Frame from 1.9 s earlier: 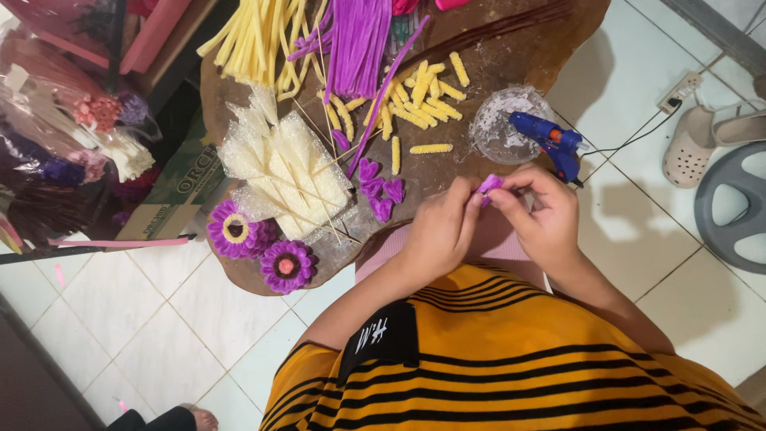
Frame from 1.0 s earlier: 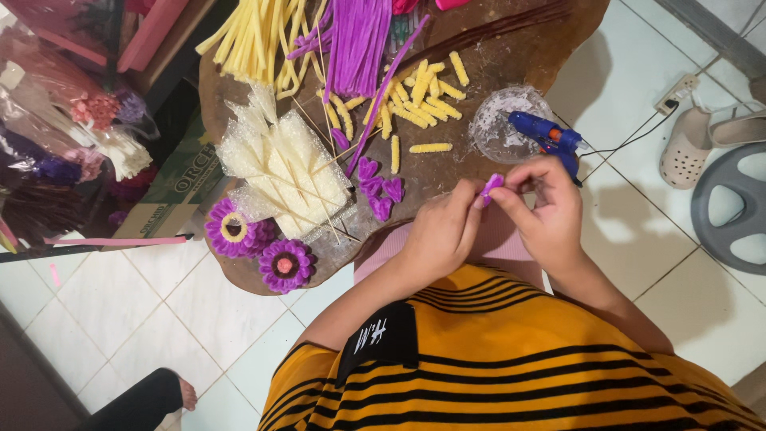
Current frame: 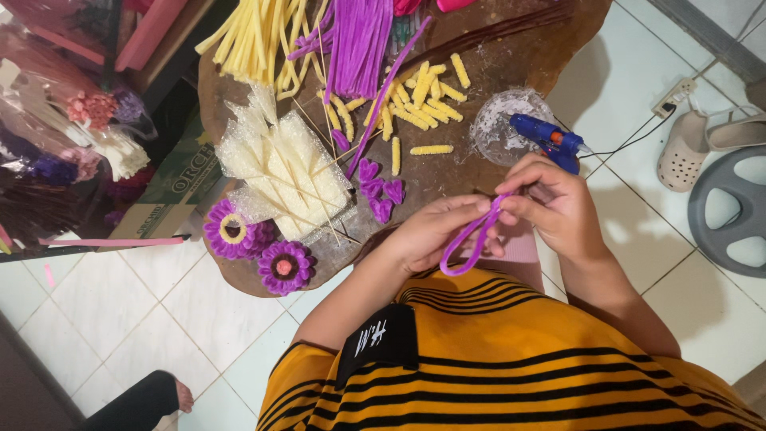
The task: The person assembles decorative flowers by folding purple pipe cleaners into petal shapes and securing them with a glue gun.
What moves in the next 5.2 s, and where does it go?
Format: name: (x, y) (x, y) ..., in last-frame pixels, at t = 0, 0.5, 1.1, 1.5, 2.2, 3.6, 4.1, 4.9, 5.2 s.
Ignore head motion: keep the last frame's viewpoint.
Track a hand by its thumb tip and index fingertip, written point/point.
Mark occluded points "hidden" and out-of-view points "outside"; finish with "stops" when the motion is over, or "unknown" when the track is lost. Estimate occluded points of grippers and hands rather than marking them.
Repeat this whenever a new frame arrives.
purple pipe cleaner: (473, 237) (481, 240) (484, 244) (492, 201) (461, 192) (449, 201) (450, 225) (450, 224) (460, 231)
left hand: (487, 203)/(508, 218) (491, 206)/(515, 219) (500, 214)/(514, 215) (497, 209)/(495, 199) (448, 161)/(461, 157) (413, 180)/(422, 173) (415, 203)/(421, 197) (418, 200)/(426, 195) (423, 197)/(433, 189)
right hand: (496, 198)/(499, 187) (510, 193)/(501, 192) (524, 184)/(497, 185) (500, 199)/(503, 189) (497, 195)/(495, 190) (485, 230)/(490, 233) (488, 260)/(495, 257) (492, 258)/(494, 262) (487, 266)/(491, 244)

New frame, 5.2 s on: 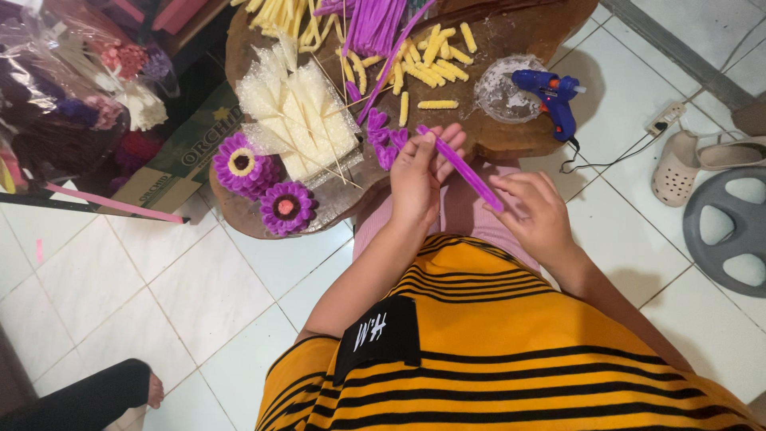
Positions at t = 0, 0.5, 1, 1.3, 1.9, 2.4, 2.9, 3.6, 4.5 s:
purple pipe cleaner: (462, 169) (473, 188) (479, 186) (480, 184) (482, 164) (478, 137) (478, 135) (482, 141) (470, 149)
left hand: (429, 135)/(438, 130) (464, 151)/(475, 149) (472, 175)/(477, 171) (473, 176)/(481, 170) (479, 154)/(486, 151) (495, 152)/(495, 136) (489, 140)/(496, 128) (483, 133)/(496, 138) (481, 112)/(497, 117)
right hand: (487, 205)/(492, 178) (479, 234)/(468, 222) (477, 182)/(492, 175) (474, 181)/(490, 172) (476, 165)/(484, 141) (480, 137)/(486, 120) (488, 124)/(490, 120) (494, 111)/(497, 115) (538, 134)/(570, 96)

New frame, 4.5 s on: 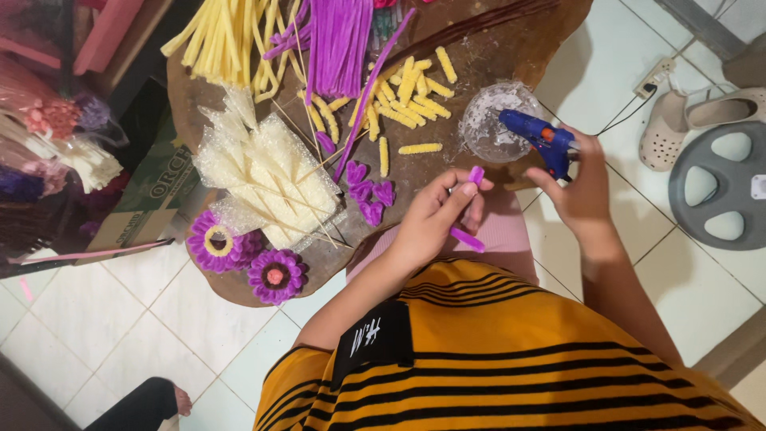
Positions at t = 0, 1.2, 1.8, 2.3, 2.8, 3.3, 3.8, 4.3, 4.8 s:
purple pipe cleaner: (463, 227) (469, 239) (468, 237) (454, 212) (452, 205) (462, 217) (456, 213) (483, 203) (487, 208)
blue hot glue gun: (541, 135) (585, 184) (585, 187) (542, 130) (537, 138) stops
left hand: (472, 188)/(489, 188) (478, 190)/(493, 192) (478, 190)/(493, 196) (458, 178)/(477, 178) (452, 172)/(471, 169) (457, 170)/(473, 163) (445, 166)/(462, 159) (477, 195)/(494, 185) (483, 201)/(501, 193)
right hand: (530, 170)/(564, 128) (562, 197)/(587, 176) (558, 198)/(577, 182) (532, 142)/(548, 133) (531, 179)/(570, 132) (487, 226)/(487, 215) (482, 229)/(482, 220) (490, 195)/(509, 188) (489, 193)/(514, 191)

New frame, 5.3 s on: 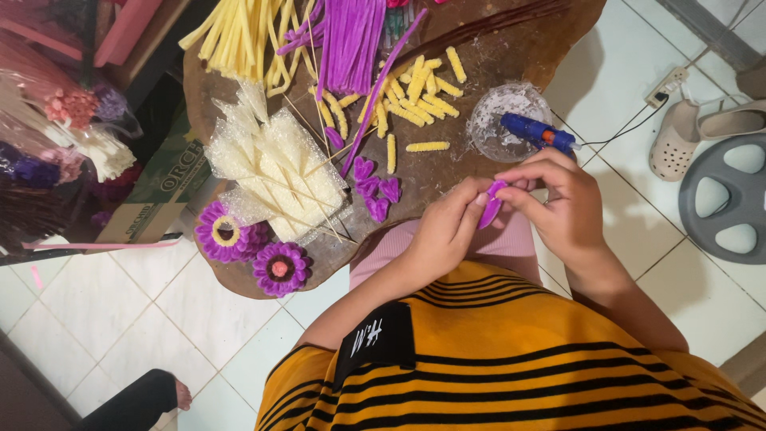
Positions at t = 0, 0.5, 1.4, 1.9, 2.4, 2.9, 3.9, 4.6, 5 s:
purple pipe cleaner: (492, 204) (486, 204) (485, 212) (490, 197) (481, 204) (474, 164) (463, 160) (465, 165) (476, 175)
left hand: (486, 197)/(505, 187) (501, 209)/(503, 198) (488, 192)/(499, 210) (485, 199)/(497, 213) (468, 176)/(509, 194) (486, 178)/(501, 180) (489, 179)/(489, 169) (473, 189)/(462, 181) (478, 196)/(469, 190)
right hand: (498, 188)/(504, 175) (499, 188)/(503, 182) (499, 192)/(499, 181) (493, 197)/(498, 188) (505, 188)/(508, 181) (491, 200)/(487, 192) (500, 187)/(502, 187) (500, 172)/(503, 178) (476, 188)/(510, 166)

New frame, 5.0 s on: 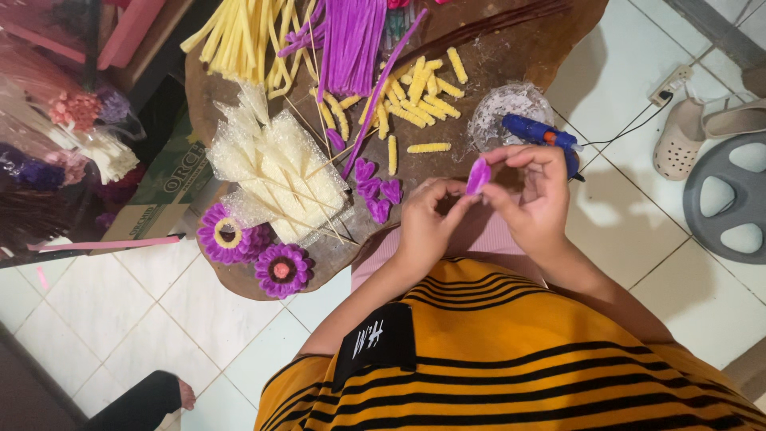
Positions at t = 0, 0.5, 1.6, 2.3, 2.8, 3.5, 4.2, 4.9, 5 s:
purple pipe cleaner: (478, 177) (482, 180) (487, 173) (492, 179) (491, 179) (491, 211) (500, 230) (506, 205) (493, 207)
left hand: (480, 198)/(470, 192) (481, 201)/(471, 194) (488, 199)/(479, 198) (490, 204)/(482, 203) (481, 201)/(473, 198) (463, 188)/(475, 181) (479, 200)/(485, 188) (471, 197)/(472, 192) (466, 192)/(476, 190)
right hand: (477, 190)/(511, 168) (490, 172)/(493, 154) (481, 180)/(496, 129) (488, 177)/(482, 161) (488, 177)/(477, 155) (486, 232)/(484, 207) (510, 230)/(494, 221) (496, 211)/(502, 202) (495, 211)/(496, 204)

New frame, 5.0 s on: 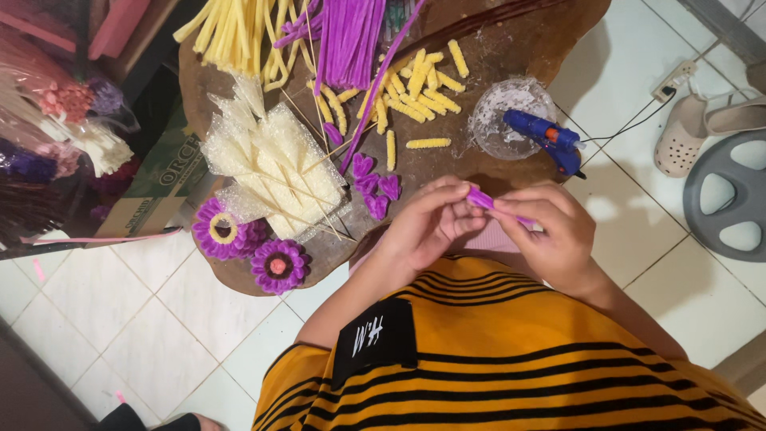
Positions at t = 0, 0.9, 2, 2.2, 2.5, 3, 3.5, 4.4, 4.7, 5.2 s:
purple pipe cleaner: (493, 206) (479, 206) (475, 199) (482, 188) (511, 190) (519, 204) (515, 204) (512, 203) (510, 201) (480, 187)
blue hot glue gun: (546, 135) (546, 135) (555, 120) (590, 114) (664, 149) (671, 168) (664, 165) (667, 165) (642, 150) (542, 133)
left hand: (466, 190)/(476, 188) (459, 185)/(470, 181) (455, 187)/(468, 178) (462, 182)/(469, 171) (496, 170)/(502, 157) (509, 182)/(511, 167) (506, 180)/(509, 168) (503, 177)/(507, 166) (502, 175)/(509, 167) (463, 169)/(468, 157)
right hand: (495, 210)/(496, 203) (487, 241)/(482, 216) (550, 134)/(547, 129) (587, 126)/(570, 143) (662, 171)/(657, 132) (663, 194)/(656, 157) (653, 190)/(645, 165) (655, 186)/(649, 173) (625, 158)/(641, 141) (527, 155)/(552, 121)

